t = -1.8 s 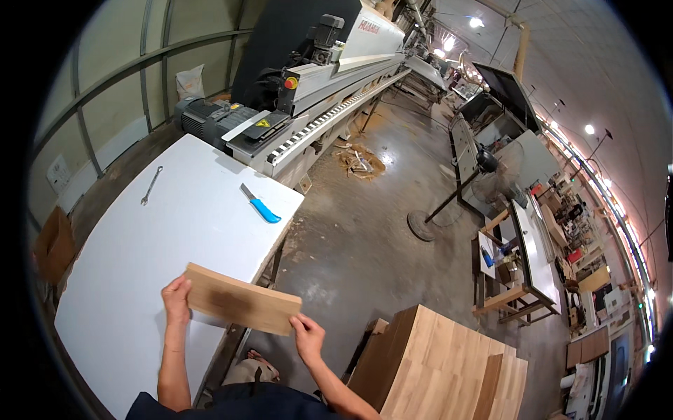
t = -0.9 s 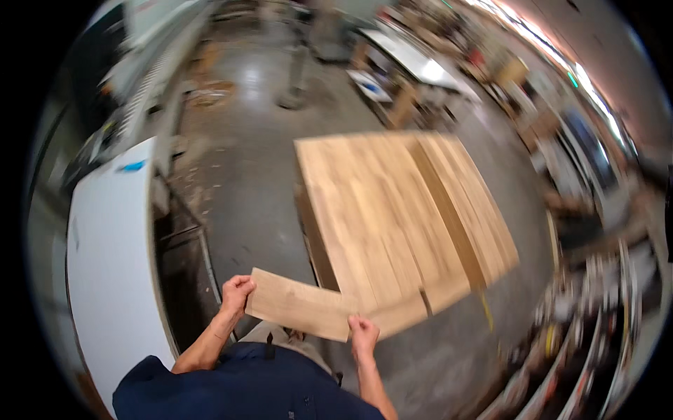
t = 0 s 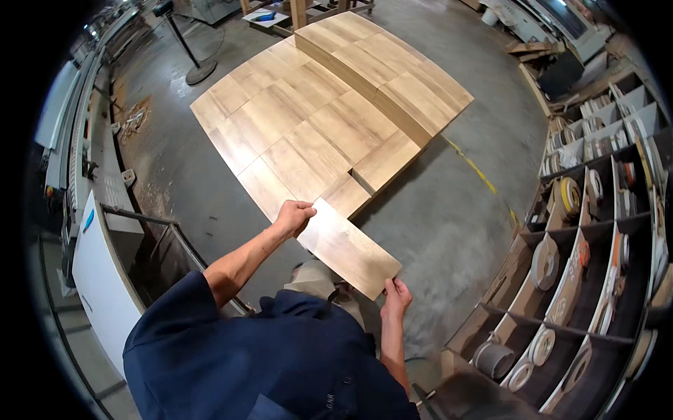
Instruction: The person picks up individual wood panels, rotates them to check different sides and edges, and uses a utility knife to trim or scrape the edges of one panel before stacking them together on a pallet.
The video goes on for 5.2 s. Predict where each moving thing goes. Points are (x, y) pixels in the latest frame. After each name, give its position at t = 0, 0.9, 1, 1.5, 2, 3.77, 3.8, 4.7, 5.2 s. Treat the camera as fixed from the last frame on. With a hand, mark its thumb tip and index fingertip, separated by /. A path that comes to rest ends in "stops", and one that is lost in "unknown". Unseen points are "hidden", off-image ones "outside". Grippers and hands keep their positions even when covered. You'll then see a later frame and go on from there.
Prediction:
small rectangular wood-grain panel: (348, 248) (388, 152) (388, 151) (386, 147) (392, 144) stops
left hand: (315, 211)/(315, 214) (367, 125)/(364, 126) (367, 123)/(365, 124) (366, 122)/(364, 120) (374, 100)/(366, 102) (384, 102)/(366, 106) (384, 102)/(366, 106) (384, 100)/(367, 105) (350, 101)/(353, 104)
right hand: (388, 279)/(388, 277) (417, 179)/(418, 181) (417, 178)/(419, 179) (416, 175)/(416, 176) (448, 167)/(445, 171) (444, 131)/(432, 139) (444, 131)/(432, 139) (443, 132)/(431, 137) (475, 125)/(470, 134)

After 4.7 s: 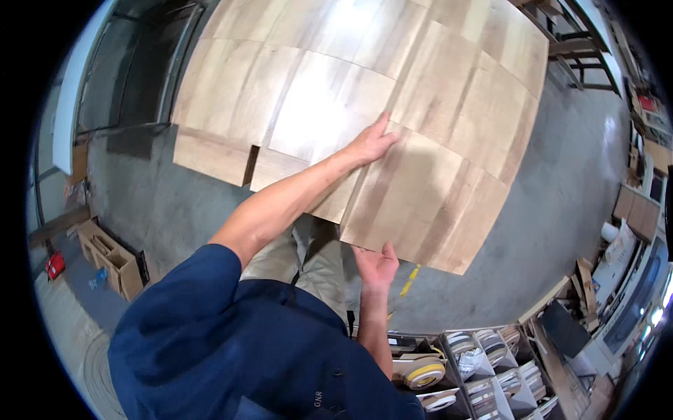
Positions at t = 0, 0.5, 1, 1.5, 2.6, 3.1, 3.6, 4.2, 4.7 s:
small rectangular wood-grain panel: (343, 187) (343, 187) (343, 187) (343, 187) (343, 187) (343, 187) (343, 187) (343, 187) (339, 167)
left hand: (396, 135)/(385, 112) (373, 86)/(380, 92) (383, 102)/(379, 114) (389, 102)/(385, 114) (388, 99)/(390, 114) (387, 100)/(387, 114) (383, 99)/(383, 113) (349, 115)/(349, 113) (318, 167)/(314, 158)
right hand: (389, 240)/(378, 224) (428, 278)/(417, 272) (522, 211)/(503, 209) (521, 179)/(504, 172) (520, 182)/(504, 177) (523, 183)/(506, 180) (524, 184)/(505, 181) (526, 201)/(506, 196) (489, 278)/(471, 275)

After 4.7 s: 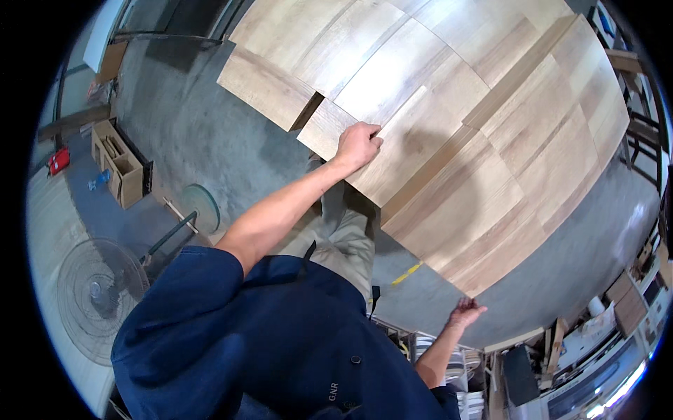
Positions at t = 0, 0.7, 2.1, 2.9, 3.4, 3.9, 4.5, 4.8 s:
small rectangular wood-grain panel: (403, 150) (409, 141) (425, 134) (419, 137) (421, 136) (422, 135) (417, 135) (409, 140)
left hand: (382, 142)/(380, 130) (282, 170)/(280, 170) (228, 178)/(231, 179) (227, 185)/(229, 185) (226, 183)/(228, 186) (229, 184)/(231, 185) (288, 155)/(288, 153) (364, 153)/(357, 150)
right hand: (488, 309)/(474, 299) (382, 192)/(386, 189) (389, 179)/(387, 177) (384, 172)/(376, 172) (385, 172)/(377, 171) (395, 175)/(388, 176) (397, 183)/(393, 186) (386, 191)/(382, 189)

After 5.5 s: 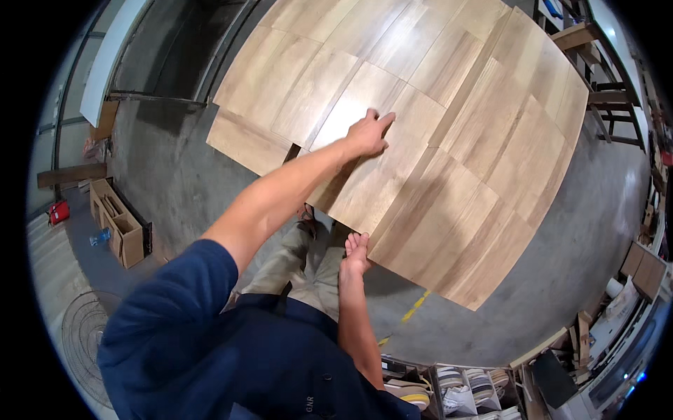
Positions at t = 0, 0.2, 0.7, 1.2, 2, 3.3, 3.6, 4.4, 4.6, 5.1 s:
small rectangular wood-grain panel: (383, 182) (380, 183) (376, 183) (377, 185) (374, 185) (369, 189) stops
left hand: (385, 146)/(392, 117) (384, 143)/(392, 121) (384, 144)/(392, 124) (384, 145)/(393, 124) (386, 139)/(388, 124) (351, 164)/(356, 159) (298, 177)/(301, 182) (224, 250)/(228, 247) (222, 245)/(225, 241) (205, 227)/(208, 225)
right hand: (366, 234)/(361, 234) (365, 235)/(361, 235) (366, 236)/(362, 235) (367, 237)/(362, 237) (368, 239)/(364, 235) (396, 286)/(394, 286) (392, 293)/(390, 291) (339, 254)/(338, 253) (328, 229)/(327, 229) (304, 242)/(302, 248)

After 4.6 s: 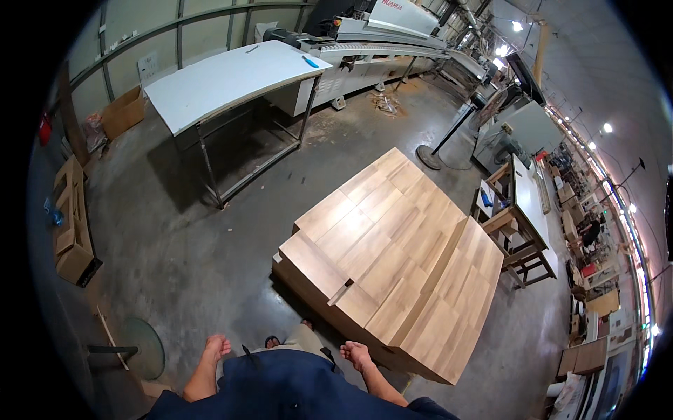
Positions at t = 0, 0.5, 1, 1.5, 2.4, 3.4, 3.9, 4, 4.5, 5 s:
left hand: (224, 338)/(226, 335) (212, 313)/(215, 313) (201, 277)/(203, 278) (200, 268)/(202, 270) (165, 248)/(167, 250) (198, 240)/(200, 242) (204, 247)/(205, 249) (206, 247)/(207, 249) (197, 258)/(199, 261) (184, 275)/(186, 277)
right hand: (347, 344)/(344, 345) (323, 353)/(322, 356) (319, 306)/(316, 309) (314, 299)/(310, 302) (288, 278)/(282, 281) (293, 283)/(285, 286) (295, 286)/(286, 290) (295, 288)/(287, 292) (298, 328)/(292, 333) (278, 288)/(274, 293)

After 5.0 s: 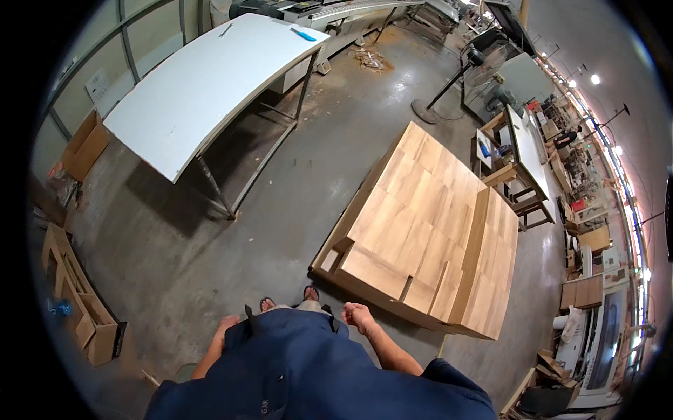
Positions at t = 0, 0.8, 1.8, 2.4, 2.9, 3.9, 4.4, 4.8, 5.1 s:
left hand: (236, 319)/(238, 320) (196, 163)/(194, 156) (196, 160)/(200, 129) (218, 143)/(214, 112) (219, 142)/(215, 112) (220, 143)/(215, 113) (219, 143)/(215, 112) (221, 141)/(217, 111) (215, 140)/(213, 110)
right hand: (347, 304)/(344, 309) (336, 310)/(333, 314) (328, 281)/(331, 268) (311, 264)/(313, 252) unknown

